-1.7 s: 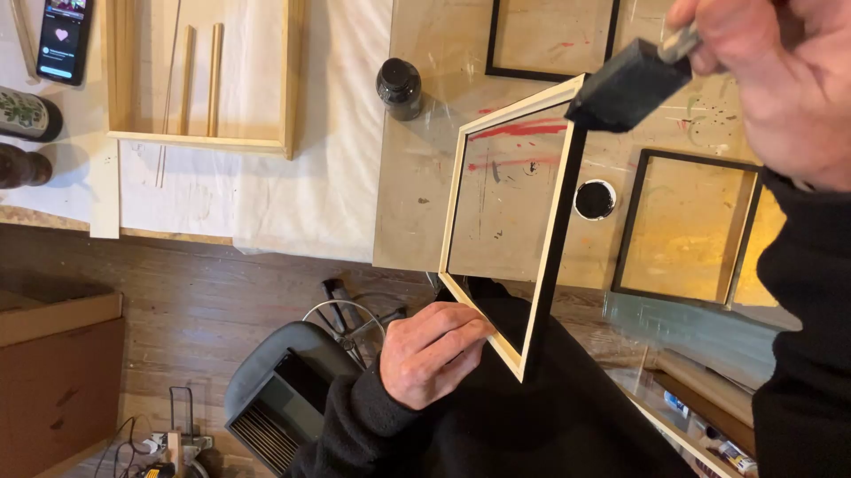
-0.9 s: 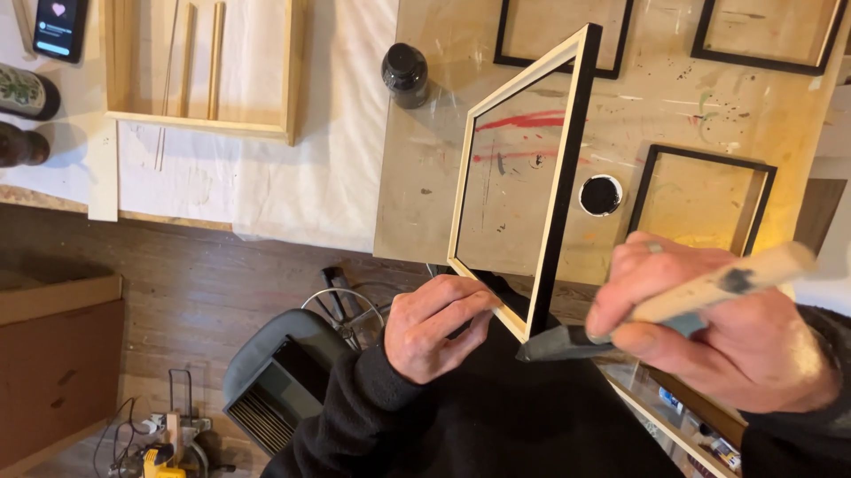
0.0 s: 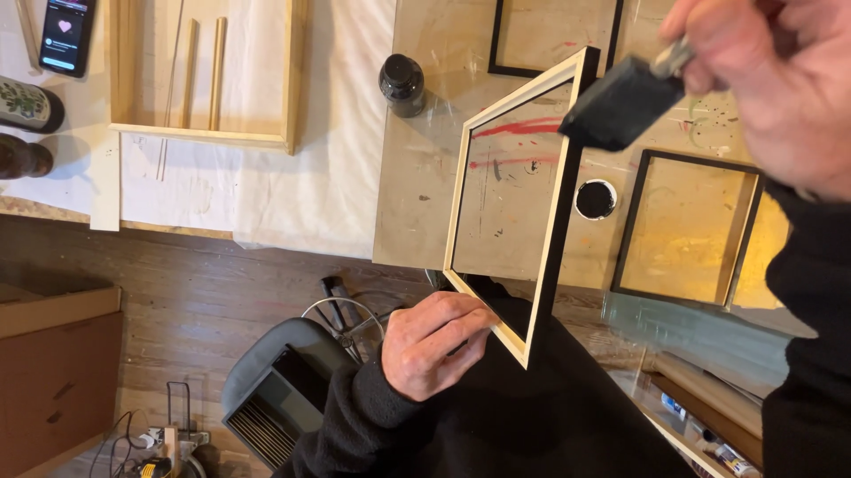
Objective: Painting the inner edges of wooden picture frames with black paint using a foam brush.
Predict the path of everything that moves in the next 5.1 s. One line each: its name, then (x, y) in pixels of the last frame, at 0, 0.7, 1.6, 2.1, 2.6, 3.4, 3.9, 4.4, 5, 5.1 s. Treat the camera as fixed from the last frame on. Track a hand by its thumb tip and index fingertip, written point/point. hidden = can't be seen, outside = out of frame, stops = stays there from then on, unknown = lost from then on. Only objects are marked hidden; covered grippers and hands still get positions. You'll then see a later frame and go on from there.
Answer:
light wooden picture frame: (516, 210) (512, 207) (514, 201) (506, 138) (517, 154) (524, 148) (523, 178) (525, 172) (519, 172) (519, 180)
foam brush with wooden handle: (652, 82) (699, 19) (661, 174) (698, 364) (632, 199) (663, 191) (642, 201) (632, 196) (672, 191) (693, 192)
left hand: (482, 326)/(489, 312) (483, 323)/(489, 310) (483, 323)/(492, 306) (488, 259)/(493, 241) (526, 144)/(522, 127) (536, 197)/(530, 157) (526, 221)/(520, 175) (532, 223)/(526, 180) (522, 224)/(520, 179) (522, 222)/(522, 182)
right hand: (728, 49)/(695, 55) outside/(715, 40) (632, 178)/(642, 150) (787, 368)/(808, 361) (542, 246)/(619, 212) (570, 243)/(647, 198) (642, 203)/(642, 201) (630, 196)/(632, 194) (696, 186)/(687, 184) (722, 184)/(709, 185)

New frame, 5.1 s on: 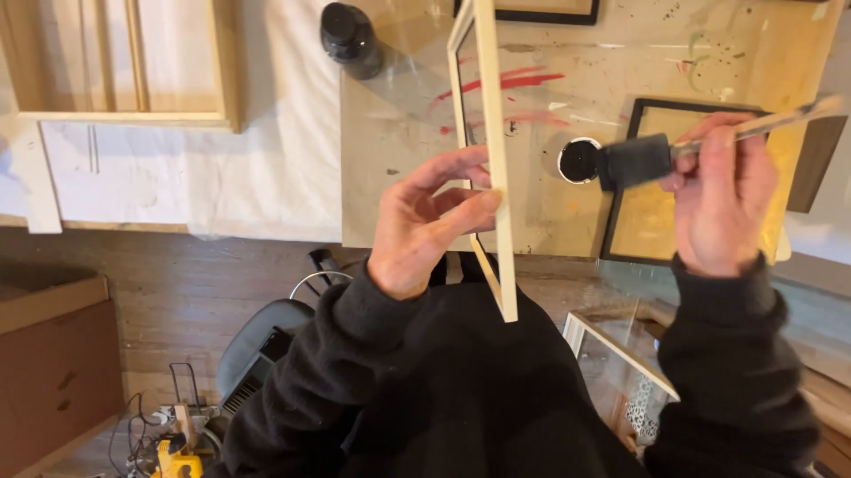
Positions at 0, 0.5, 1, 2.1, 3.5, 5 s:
light wooden picture frame: (483, 153) (474, 184) (466, 185) (453, 200) (448, 208) (442, 206)
foam brush with wooden handle: (691, 149) (577, 176) (563, 87) outside outside (530, 135)
left hand: (488, 203)/(488, 154) (442, 181)/(492, 172) (433, 185)/(484, 176) (409, 189)/(470, 187) (411, 199)/(467, 195) (405, 194)/(462, 185)
right hand: (726, 138)/(710, 139) (559, 182)/(564, 167) (551, 78)/(566, 76) outside outside (509, 158)/(519, 124)

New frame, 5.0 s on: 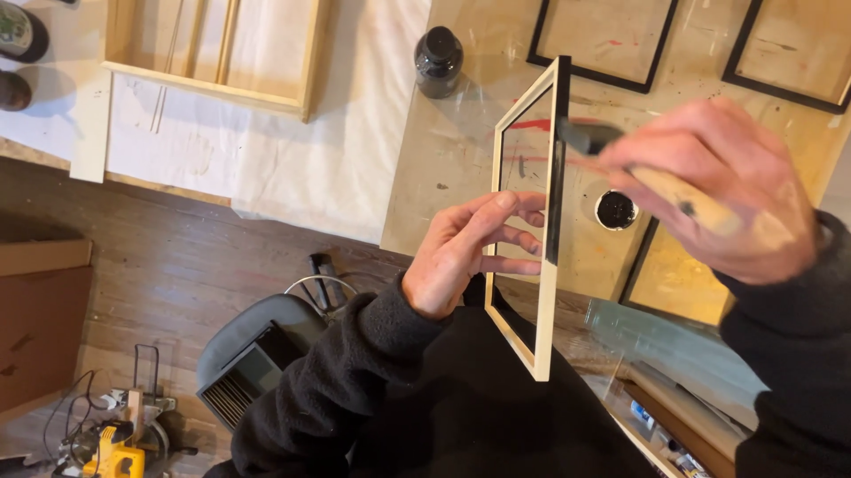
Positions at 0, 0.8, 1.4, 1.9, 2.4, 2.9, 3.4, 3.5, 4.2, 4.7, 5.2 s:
light wooden picture frame: (527, 216) (517, 207) (518, 207) (522, 207) (521, 208) (529, 209) (515, 201) (514, 200) (510, 194) (507, 201) (508, 204)
foam brush with wooden handle: (632, 166) (633, 158) (639, 206) (638, 170) (706, 150) (676, 201) (631, 266) (628, 280) (623, 420) (607, 423) (606, 445)
left hand: (502, 199)/(543, 202) (495, 198)/(536, 197) (497, 197)/(538, 199) (497, 198)/(538, 197) (495, 199)/(537, 197) (504, 198)/(548, 198) (493, 189)/(537, 188) (491, 187)/(539, 188) (486, 185)/(531, 175) (482, 189)/(525, 174) (479, 183)/(525, 170)
right hand: (606, 183)/(624, 154) (615, 171)/(619, 144) (608, 234)/(614, 203) (622, 186)/(632, 162) (720, 154)/(745, 148) (658, 214)/(683, 206) (608, 274)/(626, 249) (601, 283)/(620, 260) (592, 409)/(604, 383) (581, 423)/(592, 399) (578, 435)/(590, 418)

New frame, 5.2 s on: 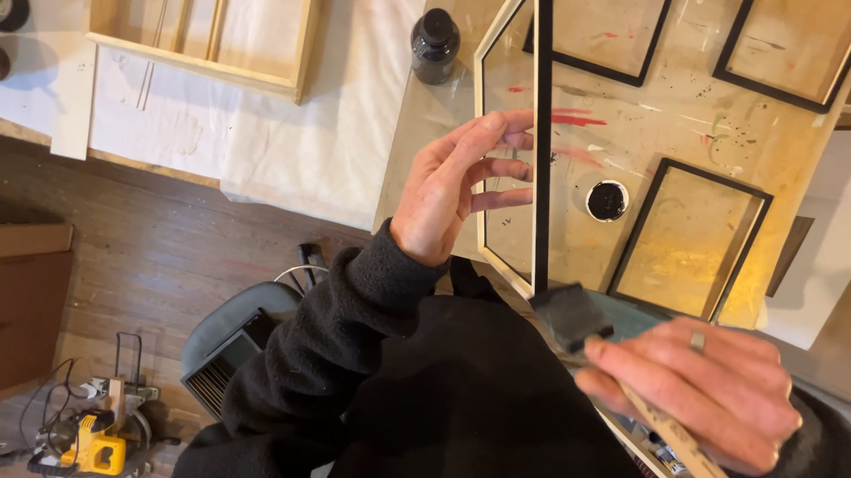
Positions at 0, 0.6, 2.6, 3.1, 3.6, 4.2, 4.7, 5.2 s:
light wooden picture frame: (513, 149) (505, 146) (515, 169) (504, 166) (513, 167) (503, 167) (488, 154) (493, 162)
foam brush with wooden handle: (612, 369) (631, 359) outside (636, 235) (617, 82) (572, 114) (552, 128) (556, 136)
left hand: (487, 122)/(530, 117) (480, 120)/(523, 117) (485, 132)/(530, 128) (469, 129)/(515, 126) (473, 134)/(520, 130) (468, 136)/(516, 135) (476, 114)/(517, 122) (483, 116)/(519, 126)
right hand: (583, 366)/(597, 341) (602, 347)/(624, 307) outside (636, 202)/(629, 209) (611, 54)/(602, 72) outside/(702, 0) (485, 167)/(545, 116) (497, 174)/(553, 125)

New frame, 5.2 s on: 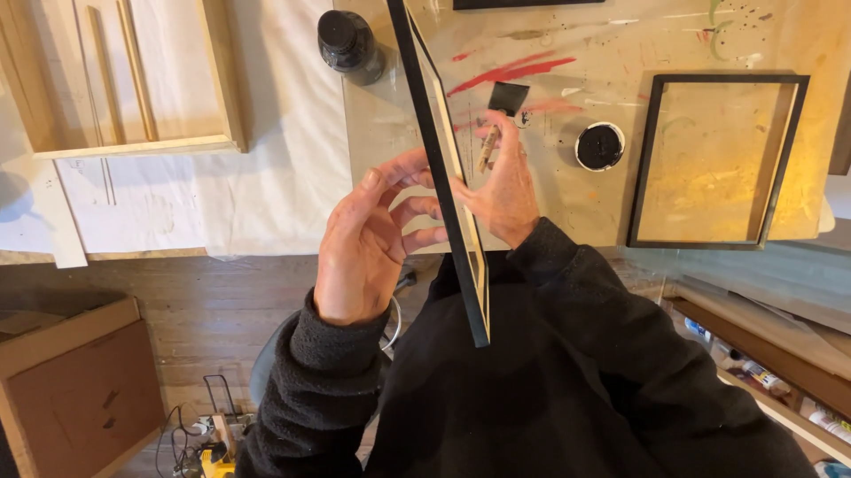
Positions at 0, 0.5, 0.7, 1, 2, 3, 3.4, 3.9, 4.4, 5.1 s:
light wooden picture frame: (441, 166) (466, 172) (475, 172) (468, 161) (478, 180) stops
foam brush with wooden handle: (497, 122) (558, 108) (567, 117) (592, 133) (641, 154) (641, 159) (593, 251) (575, 249) (584, 234) (583, 209)
left hand: (366, 174)/(424, 157) (377, 170)/(407, 177) (379, 169)/(415, 172) (369, 160)/(395, 163) (376, 231)/(370, 213) (388, 207)/(385, 179) (389, 205)/(386, 177) (383, 201)/(382, 181) unknown
right hand: (447, 180)/(491, 111) (515, 175)/(545, 112) (525, 174)/(556, 117) (549, 178)/(580, 142) (643, 151)/(643, 161) (652, 159)/(647, 162) (592, 249)/(588, 247) (570, 245)/(569, 242) (576, 232)/(575, 229) (578, 211)/(575, 210)

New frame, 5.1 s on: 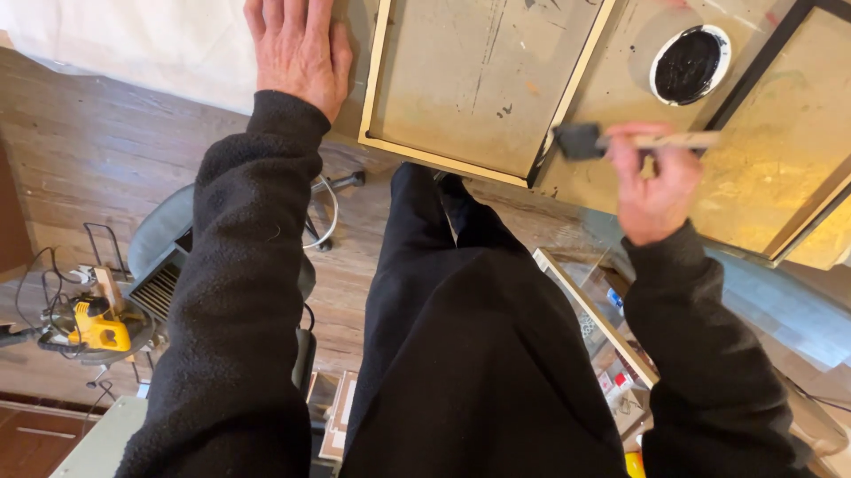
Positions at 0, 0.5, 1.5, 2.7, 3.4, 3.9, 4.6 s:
foam brush with wooden handle: (625, 141) (609, 171) (659, 83) (632, 99) (648, 72) stops
left hand: (328, 36)/outside (328, 39)/outside (335, 34)/outside (334, 34)/outside (339, 30)/outside (341, 36)/outside (346, 35)/outside
right hand: (618, 141)/(611, 139) (604, 162)/(600, 161) (643, 80)/(638, 88) (622, 96)/(629, 101) (649, 59)/(654, 66) (641, 67)/(644, 62) (643, 64)/(649, 62)

